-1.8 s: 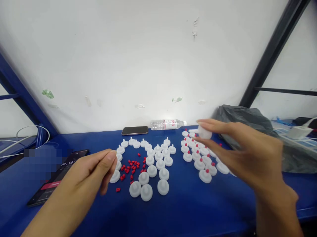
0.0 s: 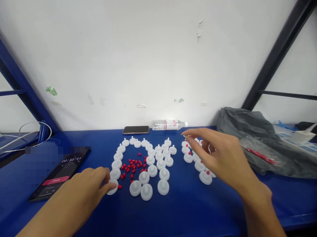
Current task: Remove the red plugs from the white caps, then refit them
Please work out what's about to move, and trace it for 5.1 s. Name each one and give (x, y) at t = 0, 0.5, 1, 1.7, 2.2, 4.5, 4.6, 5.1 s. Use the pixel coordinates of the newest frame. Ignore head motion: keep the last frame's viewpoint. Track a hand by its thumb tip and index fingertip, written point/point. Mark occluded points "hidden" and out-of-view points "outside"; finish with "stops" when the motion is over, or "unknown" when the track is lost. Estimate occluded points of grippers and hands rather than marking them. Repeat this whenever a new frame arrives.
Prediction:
white spouted cap: (112, 187) (117, 179) stops
white spouted cap: (200, 166) (177, 171) (154, 176) (154, 168) (151, 166) hidden hidden hidden
white spouted cap: (206, 178) (206, 178) hidden hidden hidden (186, 185) (175, 199) (156, 170)
small red plug: hidden hidden (158, 170) (150, 163) (144, 159) hidden hidden hidden
small red plug: (208, 172) hidden hidden hidden hidden (190, 179) (181, 190) (148, 163)
right hand: (190, 140)/(185, 138) (195, 158)/(191, 162) (160, 178)/(159, 172) (151, 176)/(147, 163) (162, 162)/(150, 151) (190, 183)/(190, 185) (178, 196)/(182, 197) (161, 190)/(151, 161)

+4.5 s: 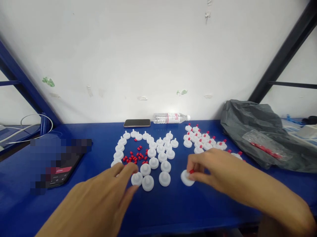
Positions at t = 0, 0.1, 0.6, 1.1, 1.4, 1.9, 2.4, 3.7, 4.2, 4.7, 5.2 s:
white spouted cap: (188, 178) (176, 191) (158, 163) (159, 161) (201, 125) (170, 153) (127, 198) (123, 198) stops
white spouted cap: hidden hidden hidden hidden (203, 160) hidden hidden (201, 162) (163, 181) (165, 166) (217, 121)
small red plug: (191, 172) (182, 183) (149, 156) hidden hidden hidden hidden hidden hidden hidden hidden
small red plug: hidden hidden hidden hidden (206, 155) hidden hidden hidden (169, 180) (155, 163) hidden
left hand: (130, 182)/(136, 169) (148, 196)/(156, 170) (162, 165)/(161, 156) (150, 159)/(150, 177) (112, 139)/(103, 168) (148, 154)/(148, 150) (125, 190)/(131, 199) (133, 164)/(131, 169) (169, 180)/(173, 181) (163, 162)/(160, 170) (113, 143)/(93, 178)
right hand: (192, 175)/(192, 177) (179, 188)/(184, 189) (162, 183)/(153, 153) (155, 167)/(149, 150) (198, 131)/(193, 116) (166, 160)/(159, 135) (184, 147)/(179, 131) (204, 155)/(204, 160) (170, 180)/(168, 185) (160, 174)/(153, 152) (208, 125)/(211, 115)

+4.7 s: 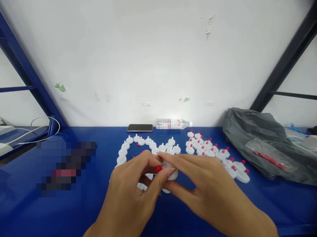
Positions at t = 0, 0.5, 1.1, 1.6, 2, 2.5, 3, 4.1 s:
white spouted cap: (169, 171) (218, 130) (183, 170) (181, 177) stops
white spouted cap: hidden (200, 158) (200, 158) (200, 158) (199, 162) (168, 165) (155, 161) (203, 128)
small red plug: hidden (202, 154) (202, 154) (202, 154) (201, 158) (178, 164) (145, 154) hidden
left hand: (166, 167)/(163, 175) (120, 147)/(101, 180) (132, 153)/(123, 169) (111, 159)/(114, 190) (119, 156)/(126, 186) (172, 183)/(176, 159) (161, 161)/(156, 158) (119, 143)/(108, 170)
right hand: (164, 179)/(157, 158) (209, 133)/(212, 123) (183, 173)/(181, 171) (201, 155)/(198, 150) (202, 159)/(200, 162) (174, 168)/(175, 169) (158, 183)/(155, 146) (194, 135)/(198, 122)

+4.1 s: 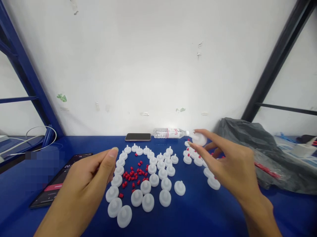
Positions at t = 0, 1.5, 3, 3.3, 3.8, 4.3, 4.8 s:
white spouted cap: (199, 139) hidden (187, 178) stops
white spouted cap: (187, 159) (187, 159) (187, 159) (187, 162) (164, 173) (163, 175) (164, 172)
small red plug: (189, 155) (189, 155) (189, 155) (183, 158) (169, 166) (151, 170) hidden
left hand: (121, 153)/(109, 181) (133, 164)/(138, 168) (150, 171)/(149, 184) (146, 169)/(145, 179) (155, 175)/(157, 172) (162, 169)/(161, 177) (156, 167)/(152, 194)
right hand: (192, 145)/(194, 133) (186, 186)/(183, 187) (196, 167)/(183, 160) (189, 160)/(186, 164) (166, 181)/(161, 170) (157, 183)/(149, 164) (164, 174)/(154, 164)

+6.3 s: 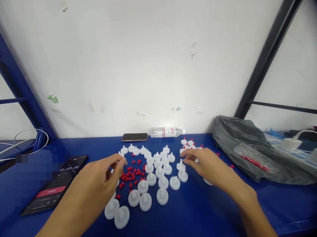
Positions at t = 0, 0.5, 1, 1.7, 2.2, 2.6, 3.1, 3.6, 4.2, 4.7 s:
white spouted cap: hidden hidden (193, 158) (183, 160) (159, 178) (162, 170) (164, 171) (206, 133) (194, 146) (189, 166)
small red plug: hidden hidden hidden hidden (161, 172) (149, 168) hidden hidden hidden hidden
left hand: (125, 161)/(123, 173) (127, 163)/(124, 176) (129, 165)/(124, 178) (128, 155)/(98, 128) (163, 180)/(165, 175) (166, 169)/(155, 172) (157, 168)/(156, 193) (124, 157)/(111, 196) (122, 178)/(129, 182) (129, 181)/(131, 190)
right hand: (187, 160)/(180, 158) (190, 163)/(183, 168) (201, 157)/(194, 154) (186, 155)/(187, 158) (163, 177)/(162, 172) (159, 184)/(156, 165) (162, 181)/(155, 163) (204, 141)/(198, 130) (192, 145)/(192, 144) (190, 163)/(190, 167)

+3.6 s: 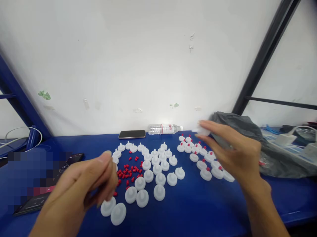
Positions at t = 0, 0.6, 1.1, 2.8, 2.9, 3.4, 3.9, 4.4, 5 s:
white spouted cap: (203, 130) (191, 143) (187, 163) (177, 169) stops
white spouted cap: (206, 174) (206, 174) (206, 174) (201, 158) (199, 155) (198, 162) (175, 160) (164, 182) (160, 171)
small red plug: (208, 169) (208, 169) hidden (204, 153) (204, 150) (202, 155) (178, 155) (155, 177) hidden
left hand: (118, 156)/(105, 196) (119, 176)/(126, 179) (125, 179)/(127, 187) unknown
right hand: (201, 138)/(196, 126) (189, 141)/(189, 141) (187, 160)/(187, 164) (203, 155)/(206, 159) (202, 153)/(207, 156) (198, 157)/(203, 161) (176, 157)/(177, 160) (157, 201)/(152, 155) (156, 178)/(154, 165)

